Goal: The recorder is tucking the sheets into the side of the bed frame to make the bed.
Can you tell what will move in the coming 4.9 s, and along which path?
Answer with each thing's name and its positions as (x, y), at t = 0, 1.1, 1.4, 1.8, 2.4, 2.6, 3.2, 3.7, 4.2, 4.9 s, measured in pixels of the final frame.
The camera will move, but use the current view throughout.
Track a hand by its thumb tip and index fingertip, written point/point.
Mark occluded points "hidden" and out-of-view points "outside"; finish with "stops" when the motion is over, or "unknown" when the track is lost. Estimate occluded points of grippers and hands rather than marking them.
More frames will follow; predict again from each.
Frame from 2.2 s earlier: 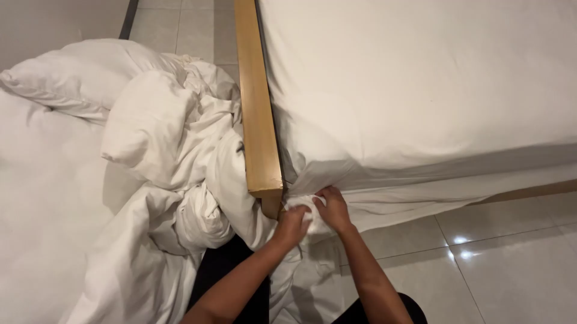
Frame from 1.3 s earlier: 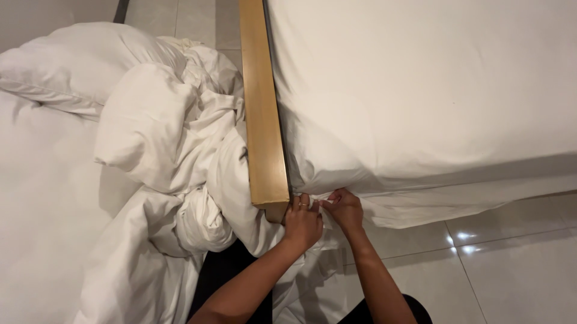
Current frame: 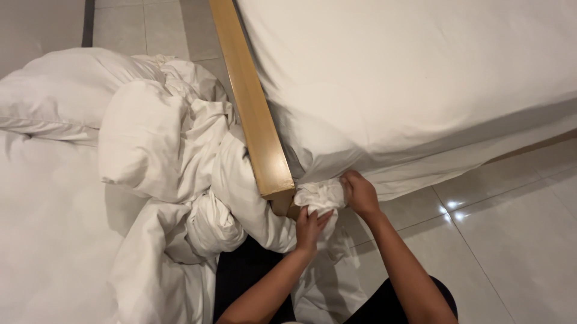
white bed sheet: (401, 90) (408, 85) (412, 88) (406, 86) (409, 82) (406, 84) (405, 80) (404, 79) (411, 79) (403, 87)
left hand: (315, 211)/(318, 204) (311, 202)/(300, 194) (321, 238)/(320, 214) (313, 225)/(309, 213) (311, 208)/(303, 208) (305, 200)/(304, 202) (307, 208)/(300, 206) (305, 192)/(302, 193) (306, 217)/(300, 209) (315, 206)/(315, 190)
right hand: (344, 179)/(342, 176) (319, 212)/(313, 204) (314, 229)/(307, 222) (319, 220)/(317, 221) (337, 196)/(326, 199) (340, 195)/(329, 194) (347, 184)/(339, 180) (336, 187)/(333, 183) (343, 190)/(344, 186) (324, 199)/(329, 187)

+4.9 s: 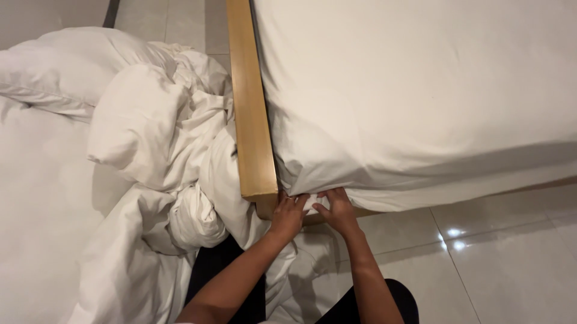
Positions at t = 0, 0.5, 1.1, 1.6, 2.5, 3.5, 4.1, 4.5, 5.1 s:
white bed sheet: (408, 101) (404, 98) (420, 93) (409, 93) (395, 89) (407, 87) (405, 91) (392, 92) (408, 106)
left hand: (307, 212)/(308, 195) (311, 206)/(311, 193) (310, 231)/(311, 207) (293, 230)/(282, 203) (274, 246)/(273, 221) (268, 239)/(271, 225) (266, 234)/(266, 223) (280, 235)/(275, 213) (295, 235)/(278, 214)
right hand: (315, 206)/(322, 195) (316, 204)/(327, 191) (319, 196)/(332, 189) (292, 206)/(305, 204) (277, 206)/(290, 201) (291, 205)/(291, 199) (318, 197)/(309, 202) (328, 241)/(319, 231) (341, 235)/(332, 236)

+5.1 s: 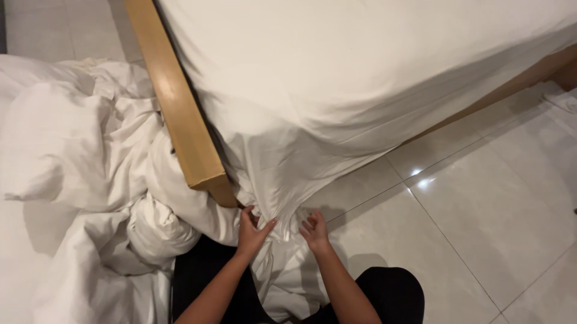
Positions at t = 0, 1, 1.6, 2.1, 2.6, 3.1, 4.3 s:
white bed sheet: (347, 76) (340, 84) (342, 86) (339, 85) (335, 86) (335, 82) (350, 64)
left hand: (275, 221)/(253, 206) (271, 207)/(252, 198) (259, 208)/(260, 211) (275, 220)/(276, 217) (291, 213)/(292, 200) (275, 199)/(258, 179) (299, 190)/(295, 175)
right hand: (318, 210)/(310, 214) (299, 214)/(287, 215) (298, 219)/(289, 224) (297, 214)/(306, 208) (312, 214)/(304, 219) (320, 213)/(311, 208) (317, 164)/(319, 158)

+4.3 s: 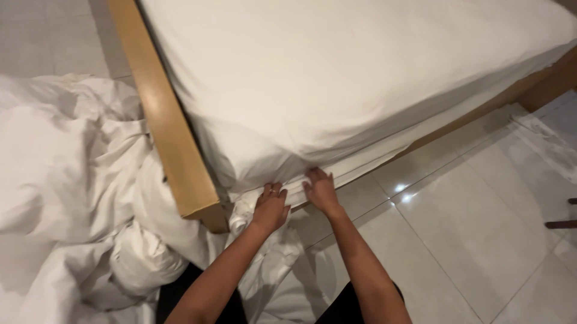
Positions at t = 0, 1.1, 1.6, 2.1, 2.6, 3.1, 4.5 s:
white bed sheet: (338, 79) (334, 78) (337, 74) (337, 67) (338, 73) (320, 74) (325, 75)
left hand: (289, 209)/(285, 193) (301, 205)/(289, 178) (304, 212)/(296, 184) (313, 198)/(300, 182) (264, 233)/(255, 209) (268, 237)/(250, 210) (276, 230)/(262, 207)
right hand: (307, 181)/(308, 174) (319, 176)/(328, 163) (312, 177)/(317, 172) (312, 187)/(309, 174) (304, 197)/(304, 182) (271, 212)/(265, 194) (292, 195)/(326, 206)

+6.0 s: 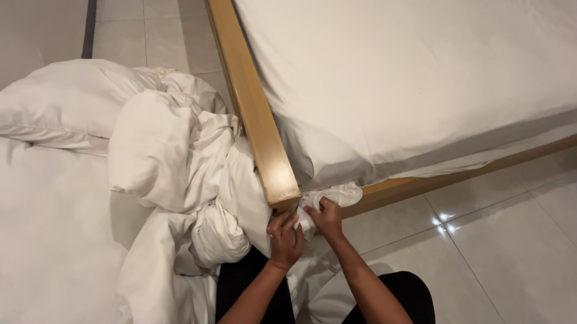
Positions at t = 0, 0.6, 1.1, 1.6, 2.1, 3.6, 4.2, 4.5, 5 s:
left hand: (297, 227)/(295, 216) (299, 229)/(300, 222) (304, 233)/(300, 221) (303, 232)/(302, 221) (302, 230)/(300, 219) (295, 225)/(296, 218) (333, 222)/(318, 201) (334, 220)/(325, 211) (321, 214)/(320, 213)
right hand: (307, 208)/(310, 204) (301, 209)/(308, 207) (295, 227)/(287, 219) (347, 194)/(360, 200) (297, 225)/(297, 232) (277, 198)/(282, 197) (325, 199)/(322, 211) (323, 203)/(325, 210) (325, 201)/(320, 204)

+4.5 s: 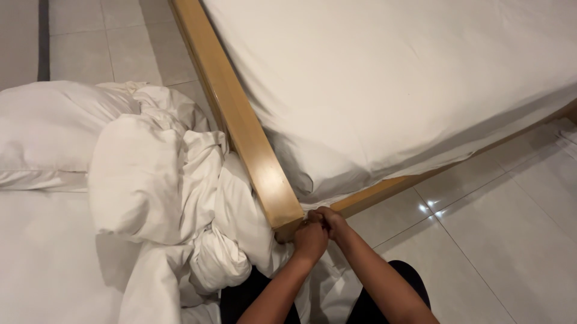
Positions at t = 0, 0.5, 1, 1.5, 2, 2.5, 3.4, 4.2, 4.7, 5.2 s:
white bed sheet: (379, 86) (378, 90) (371, 88) (374, 93) (382, 92) (387, 90) (383, 89) (390, 77) (390, 85) (398, 90)
left hand: (327, 226)/(317, 217) (313, 220)/(312, 219) (313, 226)/(303, 204) (310, 228)/(302, 212) (314, 225)/(300, 205) (312, 227)/(311, 223) (314, 220)/(303, 206) (319, 211)/(313, 197) (317, 220)/(308, 202) (317, 238)/(321, 231)
right hand: (313, 208)/(317, 214) (315, 205)/(310, 209) (318, 197)/(311, 206) (312, 207)/(314, 210) (307, 202)/(301, 205) (301, 209)/(298, 211) (331, 195)/(349, 199) (344, 182)/(368, 191) (333, 202)/(342, 194) (310, 222)/(311, 213)

